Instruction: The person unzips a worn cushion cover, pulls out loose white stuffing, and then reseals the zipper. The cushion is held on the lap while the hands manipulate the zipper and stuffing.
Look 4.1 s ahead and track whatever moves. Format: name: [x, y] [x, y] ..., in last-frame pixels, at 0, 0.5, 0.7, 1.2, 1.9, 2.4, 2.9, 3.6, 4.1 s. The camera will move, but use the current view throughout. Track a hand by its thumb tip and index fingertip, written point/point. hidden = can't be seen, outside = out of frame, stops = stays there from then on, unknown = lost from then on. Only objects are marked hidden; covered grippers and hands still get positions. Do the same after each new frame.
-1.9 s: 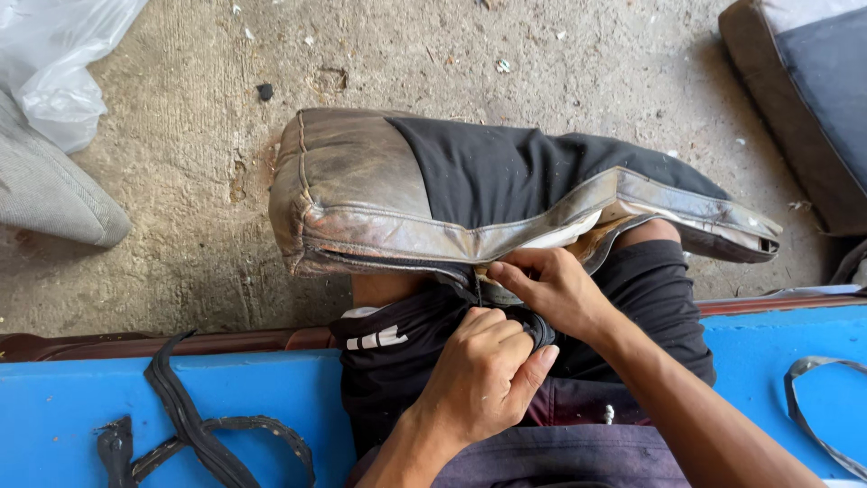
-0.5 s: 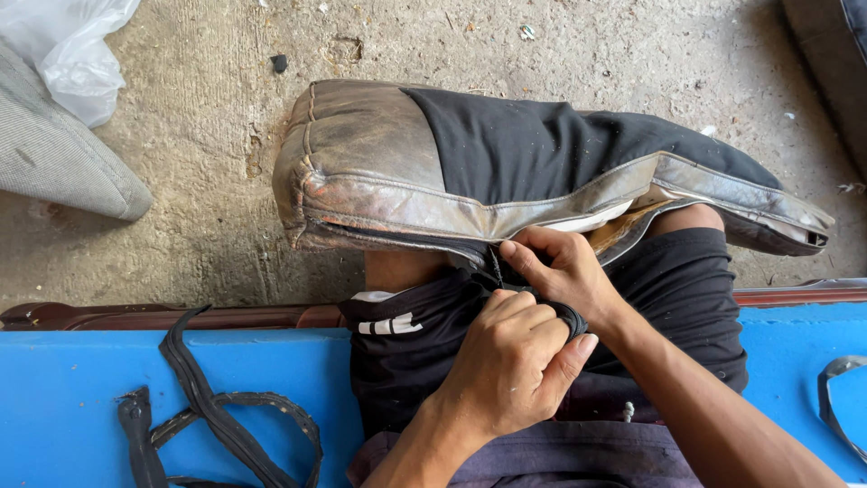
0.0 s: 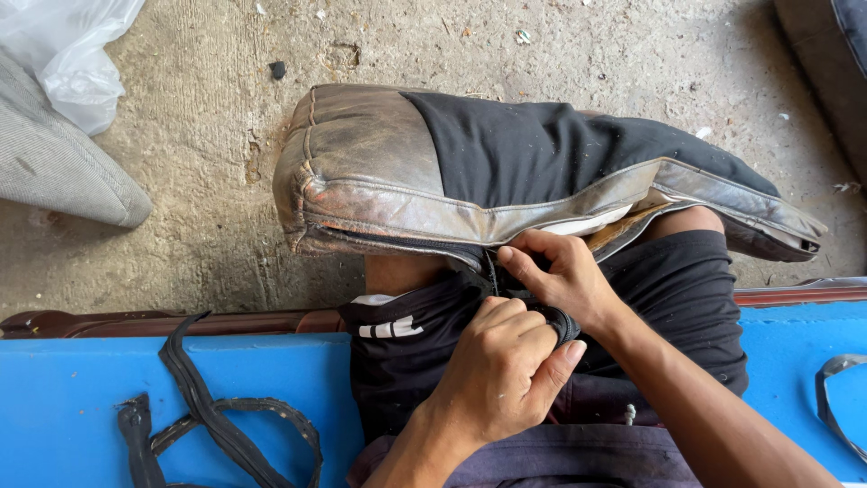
left hand: [582, 350]/[543, 366] [580, 351]/[542, 367] [571, 349]/[535, 367] [566, 358]/[528, 379] [592, 362]/[551, 380] [579, 365]/[541, 383] [579, 367]/[537, 387] stops
right hand: [504, 254]/[509, 260] [500, 250]/[509, 262] [499, 253]/[504, 262] [500, 256]/[502, 266] [494, 249]/[499, 268] [490, 251]/[496, 263] [489, 243]/[497, 262] [491, 246]/[494, 266] [498, 244]/[490, 266]

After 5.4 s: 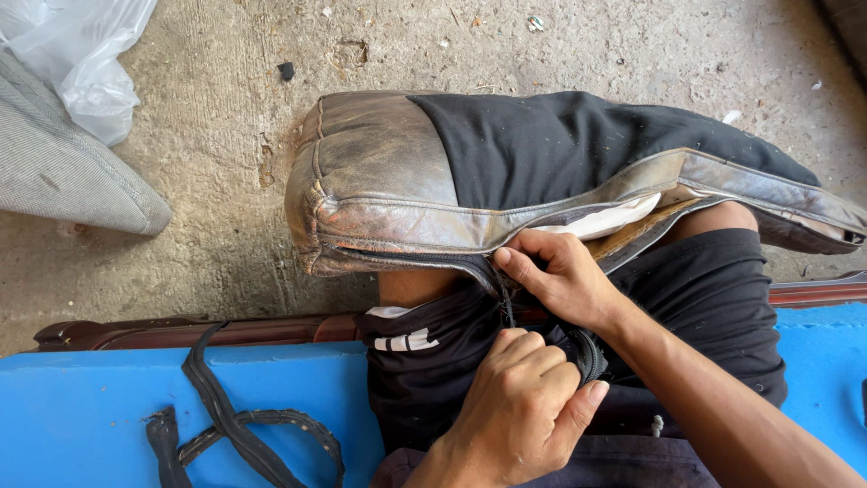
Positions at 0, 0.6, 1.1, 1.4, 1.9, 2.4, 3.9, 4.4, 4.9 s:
worn brown and black cushion: [553, 169] [556, 170] [557, 171] [554, 172] [553, 173] [559, 169] [547, 179] [574, 180] [582, 163]
black zipper strip: [588, 354] [587, 354] [589, 357] [596, 364] [595, 368] [595, 372] [643, 276] [648, 236] [613, 247]
left hand: [603, 390]/[560, 406] [600, 391]/[559, 406] [604, 395]/[559, 410] [610, 399]/[566, 413] [608, 402]/[565, 416] [607, 406]/[565, 418] [672, 284]/[634, 321] [672, 245]/[631, 290] [617, 181]/[591, 210]
right hand: [498, 257]/[504, 266] [497, 254]/[506, 264] [495, 256]/[505, 264] [492, 257]/[501, 263] [487, 257]/[497, 263] [489, 255]/[495, 258] [693, 369]/[675, 344] [546, 314]/[554, 291] [535, 294]/[538, 283]

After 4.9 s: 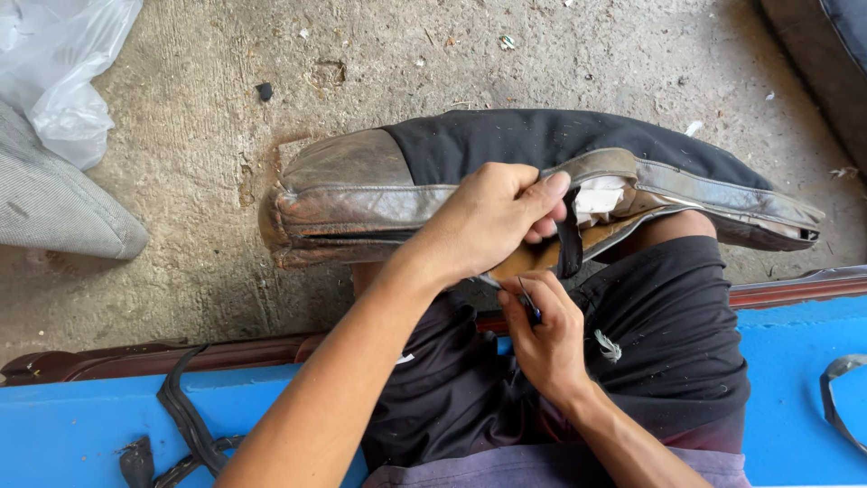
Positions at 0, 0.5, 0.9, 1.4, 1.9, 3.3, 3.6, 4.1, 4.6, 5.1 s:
worn brown and black cushion: [539, 165] [528, 177] [528, 178] [522, 174] [515, 172] [512, 166] stops
black zipper strip: [569, 244] [530, 271] [532, 263] [515, 225] [504, 214] [493, 210] [494, 210] [492, 209] [491, 204] [485, 203]
small blue thread snips: [530, 304] [528, 315] [528, 306] [511, 249] hidden hidden hidden hidden hidden hidden
left hand: [567, 181]/[548, 210] [473, 267]/[468, 264] [492, 265]/[483, 260] [489, 236]/[477, 240] [487, 229]/[478, 238] [488, 230]/[482, 239] [487, 226]/[484, 233] [488, 226]/[488, 235] [483, 218]/[486, 228] [481, 217]/[486, 227]
right hand: [505, 294]/[507, 283] [503, 302]/[504, 287] [502, 295]/[504, 280] [533, 258]/[529, 242] [510, 247]/[505, 230] [497, 243]/[507, 231] [502, 241]/[512, 231] [492, 244]/[516, 237] [493, 237]/[502, 227] [485, 244]/[497, 229]

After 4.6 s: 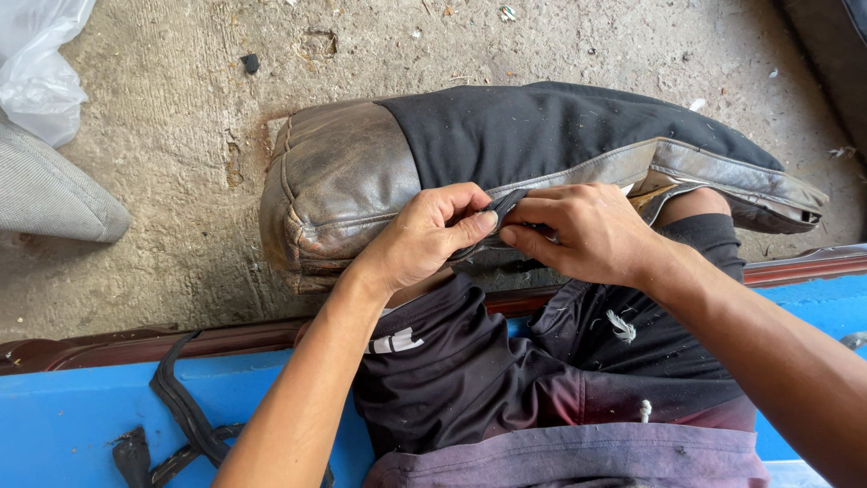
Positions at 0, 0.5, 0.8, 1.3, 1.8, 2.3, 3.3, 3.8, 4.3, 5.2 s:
worn brown and black cushion: [528, 163] [528, 160] [528, 160] [530, 159] [495, 157] [498, 155] [534, 180] [544, 186] [534, 180] [530, 177]
black zipper strip: [504, 205] [497, 204] [494, 199] [489, 196] [459, 204] [412, 205] [547, 277] [534, 248] [505, 220] [498, 216]
small blue thread snips: hidden hidden hidden hidden hidden hidden [493, 331] [496, 323] [502, 252] hidden
left hand: [496, 220]/[498, 230] [494, 219]/[498, 229] [487, 212]/[494, 222] [482, 208]/[489, 218] [444, 223]/[452, 220] [399, 214]/[412, 208] [504, 266]/[489, 260] [483, 259]/[474, 251] [478, 249]/[466, 251] [474, 247]/[462, 255]
right hand: [506, 241]/[514, 228] [497, 248]/[509, 230] [495, 244]/[512, 232] [492, 245]/[502, 230] [472, 254]/[486, 235] [449, 278]/[451, 229] [513, 335]/[488, 297] [511, 330]/[494, 291] [503, 266]/[506, 249] [482, 264]/[500, 256]

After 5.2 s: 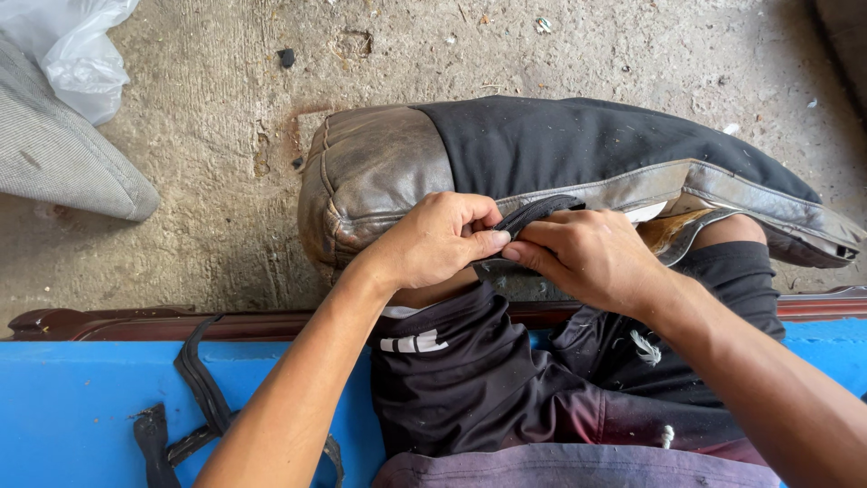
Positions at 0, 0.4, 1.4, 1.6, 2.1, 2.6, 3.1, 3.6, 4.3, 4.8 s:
black zipper strip: [531, 210] [528, 202] [525, 191] [521, 194] [514, 189] [513, 191] [505, 186] [506, 183] [507, 193] [510, 196]
left hand: [505, 239]/[491, 246] [503, 234]/[493, 242] [501, 228]/[494, 238] [501, 226]/[494, 237] [497, 214]/[494, 228] [498, 218]/[496, 228] [492, 209]/[488, 221] [492, 210]/[493, 220] [495, 214]/[498, 223] [497, 218]/[500, 228]
right hand: [511, 255]/[528, 250] [508, 252]/[527, 245] [503, 250]/[528, 240] [500, 251]/[527, 242] [503, 242]/[524, 234] [497, 245]/[527, 236] [495, 241]/[522, 234] [493, 244]/[518, 234] [498, 252]/[510, 237] [495, 256]/[511, 243]

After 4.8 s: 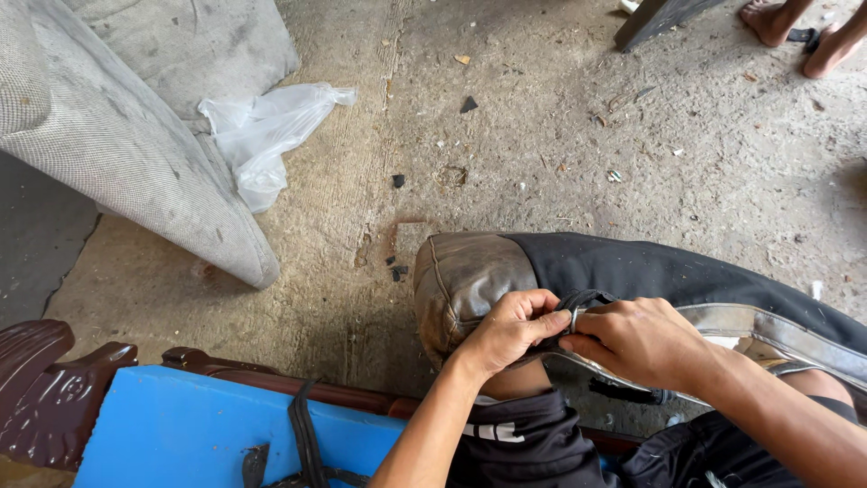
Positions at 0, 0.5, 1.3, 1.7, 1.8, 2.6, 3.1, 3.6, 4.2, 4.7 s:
worn brown and black cushion: [643, 289] [655, 294] [627, 304] [648, 308] [647, 313] [621, 296] [623, 298] [618, 294] stops
black zipper strip: [580, 298] [579, 301] [609, 315] [591, 364] [593, 365] [573, 356] [556, 349] [550, 349] [546, 349] [543, 351]
left hand: [568, 315]/[569, 324] [567, 312]/[568, 321] [584, 323]/[578, 322] [557, 315]/[556, 316] [541, 333]/[544, 342] [544, 349]/[539, 364] [536, 350]/[540, 359] [534, 351]/[540, 358] [532, 357]/[539, 362] [531, 360]/[537, 366]
right hand: [565, 347]/[579, 338] [569, 350]/[582, 343] [588, 397]/[563, 344] [573, 418]/[556, 366] [576, 419]/[559, 362] [574, 417]/[551, 357] [567, 397]/[557, 362] [568, 374]/[577, 390] [558, 367]/[558, 381] [554, 367]/[556, 382]

